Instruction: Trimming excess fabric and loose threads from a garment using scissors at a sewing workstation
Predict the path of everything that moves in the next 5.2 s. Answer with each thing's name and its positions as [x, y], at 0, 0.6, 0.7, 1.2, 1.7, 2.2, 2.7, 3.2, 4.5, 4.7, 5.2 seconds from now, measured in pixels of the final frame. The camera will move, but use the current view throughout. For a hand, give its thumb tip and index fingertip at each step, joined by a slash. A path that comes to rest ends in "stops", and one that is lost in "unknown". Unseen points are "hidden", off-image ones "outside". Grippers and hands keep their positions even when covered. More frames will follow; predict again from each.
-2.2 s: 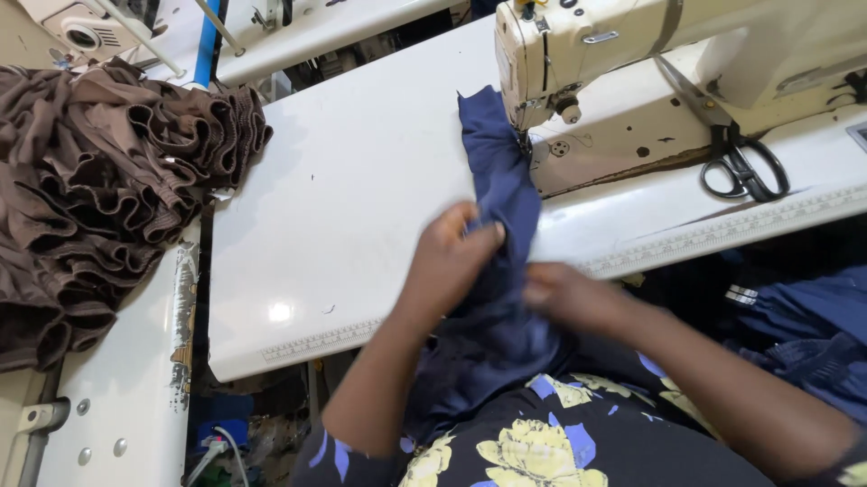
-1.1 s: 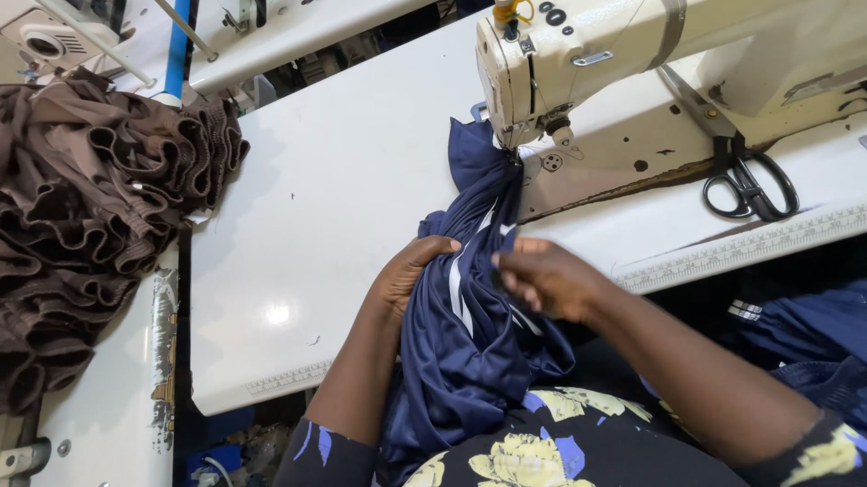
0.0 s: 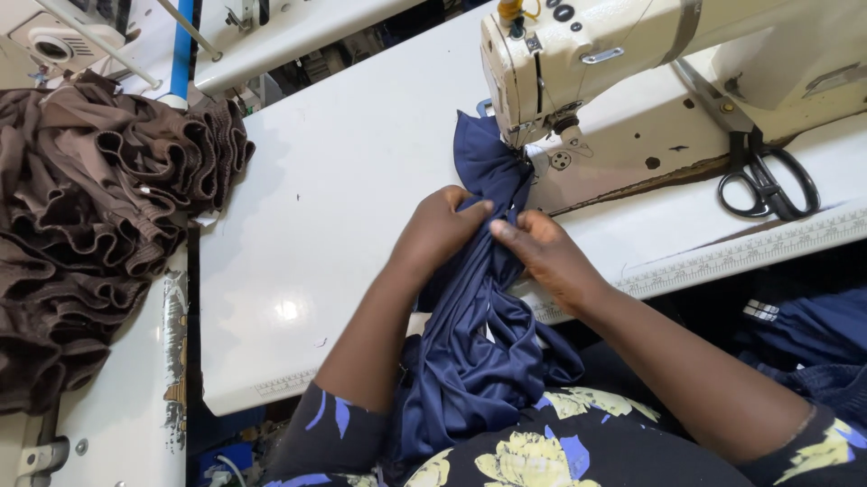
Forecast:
navy blue garment: [477, 304] [491, 309] [494, 310] [490, 317] [501, 322] [502, 325] [498, 317] [501, 296] [484, 335] [495, 331] [488, 313]
left hand: [491, 205]/[477, 207] [510, 236]/[486, 217] [497, 238]/[485, 226] [497, 241]/[490, 230] [504, 261]/[494, 266] [500, 260]/[493, 266] [539, 288]/[541, 279] [546, 243]/[545, 235] [525, 227]/[519, 219] [511, 276]/[478, 222] [480, 261]/[478, 228]
right hand: [499, 228]/[500, 234] [508, 257]/[500, 247] [523, 260]/[516, 258] [498, 254]/[495, 264] [510, 263]/[517, 273] [516, 267]/[506, 250] [550, 267]/[542, 254] [561, 243]/[545, 226] [454, 404]/[481, 400] [484, 412]/[487, 396] [529, 228]/[528, 249]

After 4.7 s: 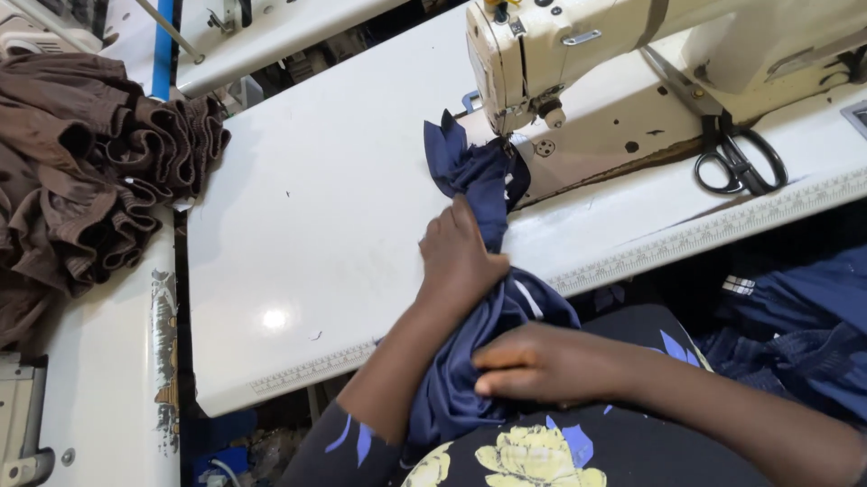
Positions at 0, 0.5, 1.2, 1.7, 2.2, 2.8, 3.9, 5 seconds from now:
navy blue garment: [488, 308] [479, 295] [481, 298] [483, 289] [500, 300] [486, 313] [491, 318] [489, 320]
left hand: [501, 258]/[467, 207] [470, 246]/[466, 217] [493, 247]/[478, 209] [475, 210]/[485, 222] [516, 237]/[504, 212] [494, 251]/[496, 243] [498, 261]/[485, 235] [500, 252]/[494, 255]
right hand: [480, 381]/[483, 368] [516, 208]/[515, 231] [510, 243]/[509, 241] [501, 246]/[499, 237] [528, 238]/[517, 233] [517, 265]/[507, 254] [527, 270]/[520, 259] [514, 259]/[509, 248]

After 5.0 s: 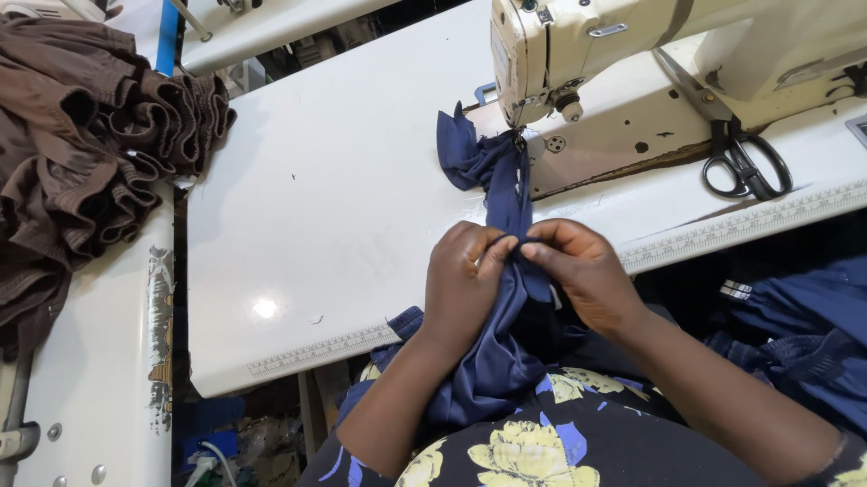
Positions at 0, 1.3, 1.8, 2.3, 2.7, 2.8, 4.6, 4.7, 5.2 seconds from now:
navy blue garment: [499, 308] [407, 267] [450, 275] [456, 267] [452, 246] [447, 243] [373, 255] [382, 271] [398, 329]
black-handled tailor scissors: [726, 131] [726, 131] [726, 131] [726, 131] [726, 131] [726, 131] [726, 131] [726, 131] [745, 241]
left hand: [515, 241]/[508, 244] [472, 234]/[487, 208] [547, 292]/[546, 280] [558, 256]/[557, 243] [536, 201]/[544, 199] [535, 189]/[539, 192] [413, 229]/[410, 209] [430, 250]/[428, 231] [440, 305]/[446, 279]
right hand: [527, 249]/[521, 238] [485, 259]/[478, 253] [544, 243]/[541, 241] [551, 208]/[544, 207] [547, 184]/[534, 166] [555, 185]/[537, 165] [803, 37]/[785, 22] [783, 77]/[769, 63] [719, 279]/[736, 289]

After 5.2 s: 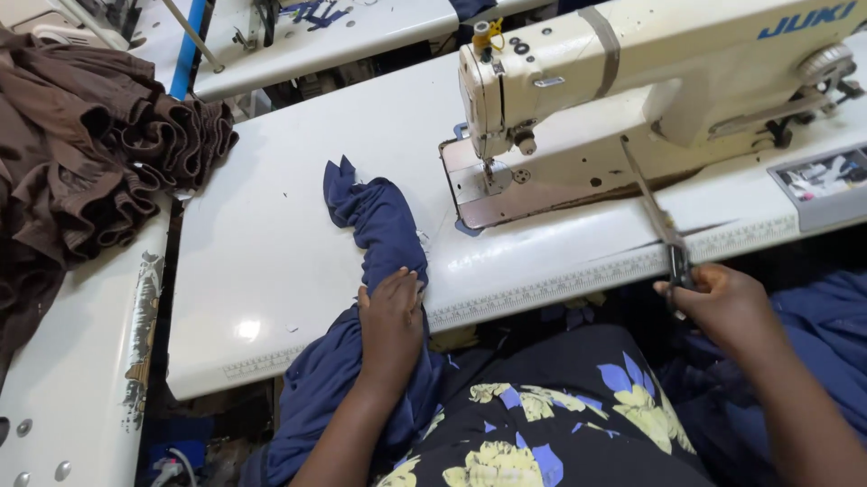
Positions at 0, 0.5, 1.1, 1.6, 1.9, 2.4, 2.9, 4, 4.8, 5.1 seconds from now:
navy blue garment: [373, 322] [354, 323] [377, 308] [398, 336] [439, 353] [399, 373] [386, 353] [406, 396] [396, 385] [415, 377]
black-handled tailor scissors: [673, 243] [486, 314] [637, 192] [639, 185] stops
left hand: [412, 301]/[419, 278] [406, 294]/[413, 278] [370, 236]/[363, 210] [374, 281]/[329, 242] [432, 292]/[433, 267] [407, 275]/[433, 279] [125, 229]/[175, 252] [449, 376]/[427, 350] [488, 360]/[462, 360] [480, 354]/[477, 337]
right hand: [660, 282]/[676, 292] [511, 337]/[519, 362] [632, 238]/[645, 230] [446, 309]/[417, 289] [451, 291]/[444, 284] [423, 302]/[431, 264] [539, 345]/[544, 347] [528, 325]/[523, 285] [522, 347]/[519, 319] [576, 288]/[578, 254]

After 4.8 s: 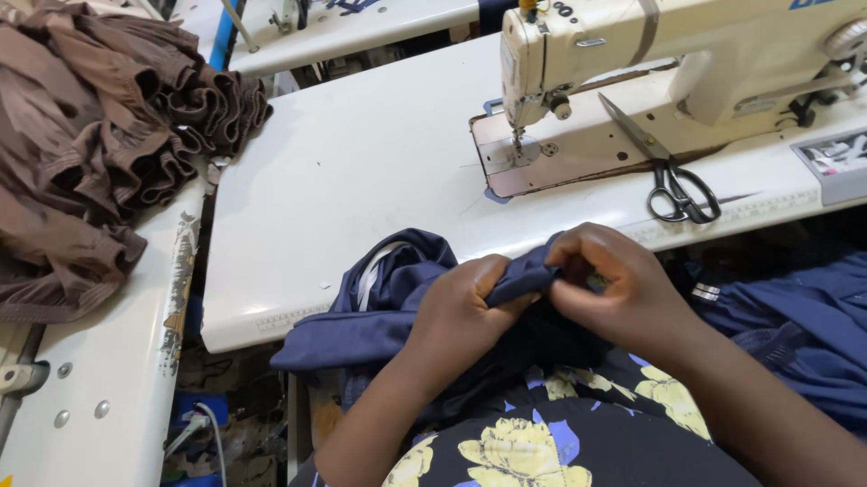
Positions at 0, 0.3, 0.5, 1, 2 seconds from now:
navy blue garment: [440, 318] [460, 309] [462, 314] [478, 314] [611, 301]
left hand: [529, 296]/[504, 295] [524, 287]/[519, 275] [535, 289]/[545, 280] [542, 292]/[551, 286] [649, 343]/[665, 334]
right hand: [560, 286]/[558, 260] [615, 229]/[616, 201] [601, 223]/[610, 208] [605, 243]/[602, 220] [649, 360]/[639, 311]

